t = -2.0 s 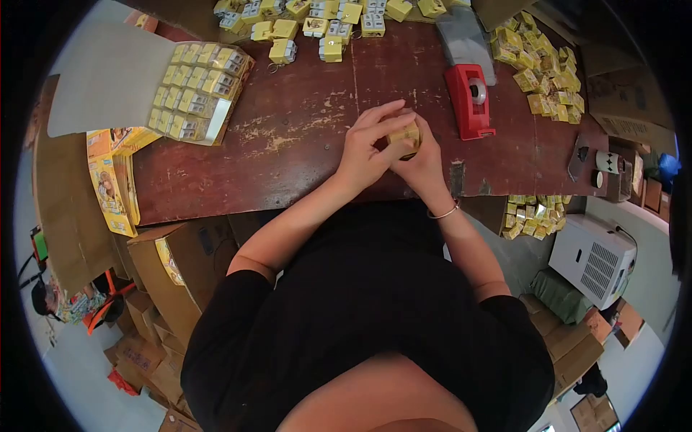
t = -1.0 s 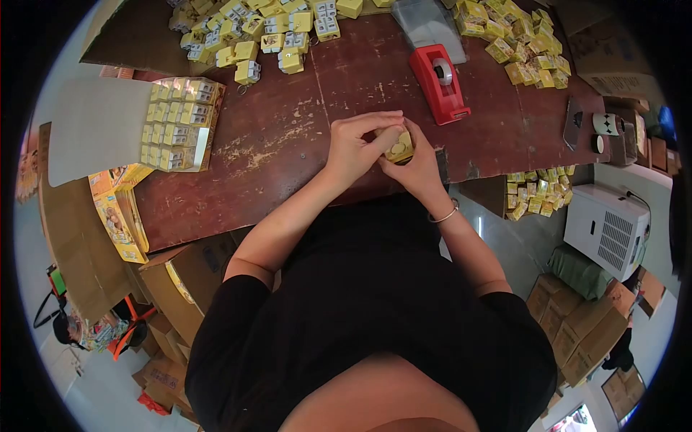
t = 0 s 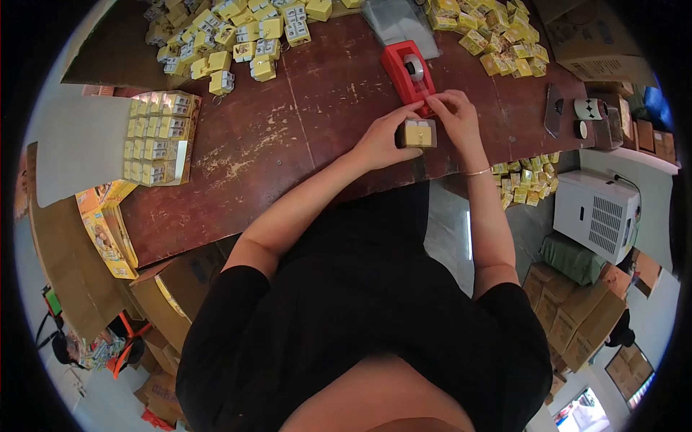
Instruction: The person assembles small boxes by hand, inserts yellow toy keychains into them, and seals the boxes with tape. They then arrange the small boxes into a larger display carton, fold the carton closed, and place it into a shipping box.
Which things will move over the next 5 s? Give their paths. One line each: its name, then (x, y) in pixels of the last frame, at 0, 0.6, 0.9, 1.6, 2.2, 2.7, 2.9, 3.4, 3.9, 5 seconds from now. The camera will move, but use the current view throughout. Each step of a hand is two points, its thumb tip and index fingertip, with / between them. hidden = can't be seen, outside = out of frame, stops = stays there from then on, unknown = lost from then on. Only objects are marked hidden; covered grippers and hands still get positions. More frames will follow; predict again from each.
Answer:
clear plastic box packed with yellow toy: (417, 134) (398, 125) (399, 131) (399, 122) (415, 127) (361, 127) (332, 139) (162, 177) stops
clear plastic folding box: hidden hidden hidden hidden hidden hidden hidden hidden (381, 9) (304, 129)
left hand: (417, 149)/(419, 118) (402, 144)/(400, 111) (395, 140)/(399, 112) (396, 135)/(399, 111) (414, 150)/(422, 107) (354, 141)/(350, 110) (338, 161)/(323, 130) (161, 186)/(145, 182) (171, 176)/(156, 171) (291, 119)/(290, 107)
right hand: (431, 102)/(433, 94) (442, 134)/(437, 133) (410, 144)/(402, 143) (414, 142)/(413, 120) (439, 118)/(441, 119) (370, 135)/(367, 134) (331, 139)/(336, 122) (279, 188)/(255, 166) (373, 25)/(391, 20) (322, 139)/(323, 123)

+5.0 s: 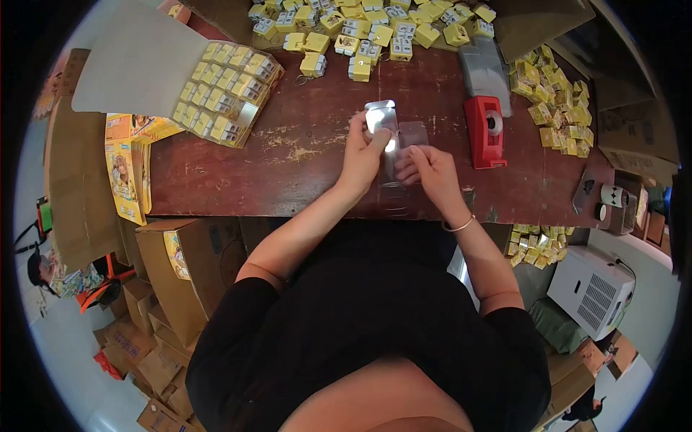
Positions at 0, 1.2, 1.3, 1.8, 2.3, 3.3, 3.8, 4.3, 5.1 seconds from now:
clear plastic folding box: (389, 143) (420, 170) (421, 171) (427, 175) (493, 130) (413, 136) (387, 135) (395, 143) (374, 144)
small yellow printed box: hidden hidden hidden hidden hidden (505, 139) (522, 145) (528, 131) (389, 141)
left hand: (383, 129)/(384, 118) (413, 172)/(425, 156) (411, 170)/(422, 156) (419, 177)/(433, 158) (453, 150)/(438, 84) (415, 136)/(422, 129) (387, 136)/(396, 129) (401, 155)/(401, 138) (384, 157)/(363, 124)
right hand: (403, 158)/(404, 143) (400, 191)/(401, 156) (400, 192)/(402, 157) (408, 192)/(405, 163) (511, 160)/(509, 137) (510, 128)/(530, 135) (517, 150)/(527, 126) (525, 140)/(539, 117) (408, 151)/(400, 129)

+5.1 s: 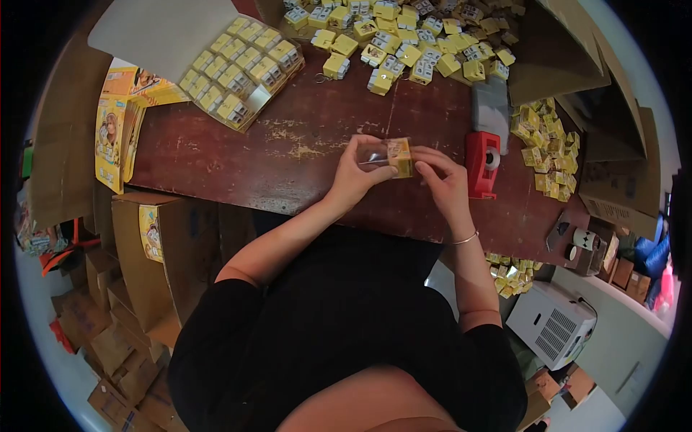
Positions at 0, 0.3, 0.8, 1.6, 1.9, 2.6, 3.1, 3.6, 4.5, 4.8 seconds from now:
clear plastic folding box: (384, 158) (364, 165) (317, 165) (354, 175) (377, 166) (389, 172) (420, 180) (447, 190) (471, 207) (460, 192)
small yellow printed box: (399, 158) (350, 165) (316, 176) (352, 182) (361, 183) (388, 186) hidden hidden hidden hidden
yellow toy keychain: (379, 82) (379, 82) (381, 106) (401, 148) (380, 164) (390, 162) (419, 180) (443, 187) (468, 206) (456, 189)
left hand: (392, 172)/(376, 136) (370, 180)/(360, 153) (317, 161)/(330, 145) (371, 185)/(367, 164) (384, 189)/(381, 159) (394, 165)/(396, 145) (423, 173)/(431, 159) (451, 204)/(464, 175) (465, 224)/(480, 201) (456, 201)/(467, 179)
right hand: (415, 171)/(411, 148) (390, 170)/(371, 166) (382, 117)/(374, 93) (412, 159)/(394, 129) (402, 167)/(389, 149) (395, 188)/(408, 151) (399, 187)/(433, 152) (421, 201)/(457, 169) (479, 204)/(478, 203) (475, 218)/(473, 216)

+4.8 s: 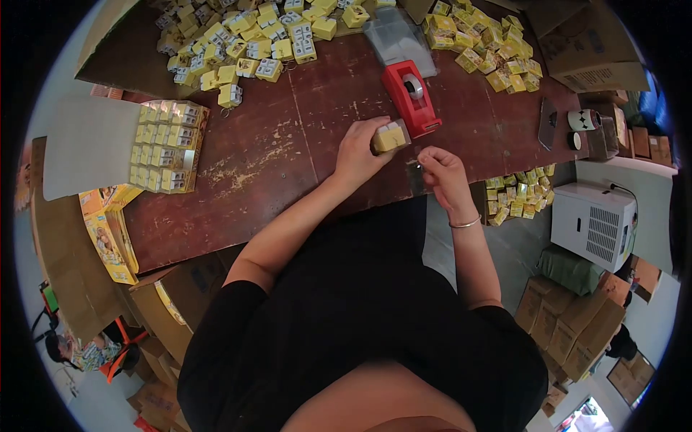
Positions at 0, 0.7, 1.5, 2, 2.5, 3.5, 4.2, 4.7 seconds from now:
clear plastic box packed with yellow toy: (173, 180) (173, 180) (173, 180) (173, 180) (173, 180) (173, 180) (195, 213) hidden
clear plastic folding box: (390, 137) (396, 141) (404, 135) (361, 139) (242, 145) (164, 169) (202, 207) hidden
small yellow printed box: hidden (381, 140) (406, 133) (363, 135) (254, 153) hidden hidden hidden
yellow toy keychain: (390, 136) (407, 141) hidden hidden (233, 139) hidden (202, 207) hidden
yellow printed display carton: (166, 147) (166, 147) (166, 147) (166, 147) (166, 147) (166, 147) (200, 164) (197, 165)
left hand: (392, 148)/(388, 121) (386, 157)/(379, 123) (412, 158)/(409, 124) (363, 152)/(352, 123) (235, 152)/(244, 149) (163, 206)/(153, 204) (147, 217)/(153, 196) (170, 221)/(172, 198)
right hand: (422, 156)/(420, 154) (399, 149)/(400, 131) (441, 136)/(440, 136) (371, 142)/(373, 135) (270, 165)/(233, 142) (179, 178)/(153, 166) (196, 118)/(194, 123) (184, 143)/(183, 146)

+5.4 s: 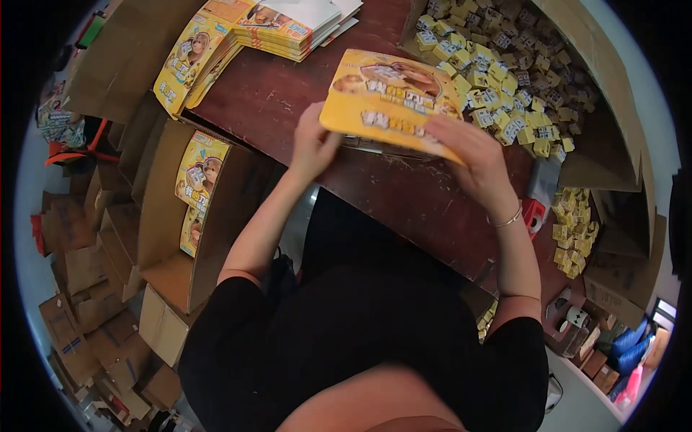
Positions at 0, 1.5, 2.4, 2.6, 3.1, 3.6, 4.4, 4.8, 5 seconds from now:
yellow printed display carton: (394, 99) (389, 109) (386, 109) (405, 146) (482, 150) (473, 140) (489, 158) (494, 162) (495, 163)
left hand: (340, 127)/(349, 116) (337, 148)/(336, 114) (359, 152)/(348, 123) (385, 150)/(384, 121) (530, 120)/(520, 99) (511, 254)/(520, 243) (511, 142)/(518, 121) (509, 145)/(516, 126) (505, 148)/(514, 128)
right hand: (441, 148)/(432, 126) (438, 167)/(460, 139) (408, 174)/(433, 146) (448, 189)/(475, 165) (556, 227)/(553, 220) (525, 245)/(523, 244) (546, 190)/(547, 193) (510, 166)/(541, 160) (512, 174)/(540, 174)

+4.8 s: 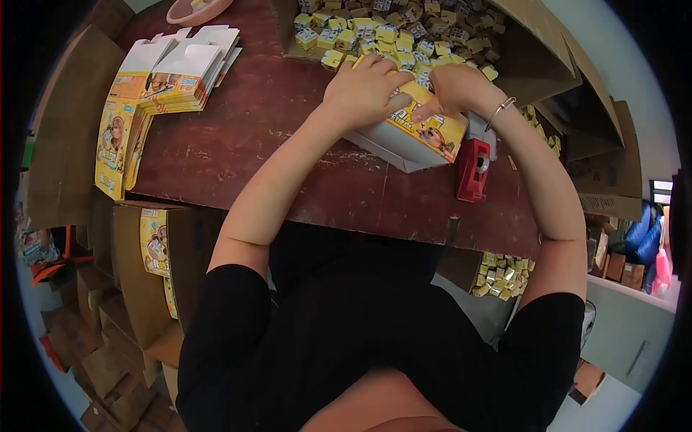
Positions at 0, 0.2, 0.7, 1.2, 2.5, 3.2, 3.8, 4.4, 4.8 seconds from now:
yellow printed display carton: (405, 121) (406, 122) (413, 188) (274, 167) (180, 293) (136, 348) hidden hidden hidden
left hand: (405, 98)/(406, 76) (401, 103)/(404, 79) (403, 172)/(386, 158) (227, 190)/(216, 140) (202, 323)/(200, 318) (174, 254)/(136, 195) (330, 237)/(340, 122) (342, 212)/(354, 111) (368, 236)/(387, 118)
right hand: (418, 117)/(450, 96) (423, 124)/(457, 112) (467, 219)/(432, 211) (358, 129)/(328, 129) (193, 266)/(170, 261) (167, 221)/(165, 234) (329, 218)/(317, 217) (337, 192)/(325, 197) (344, 194)/(338, 194)

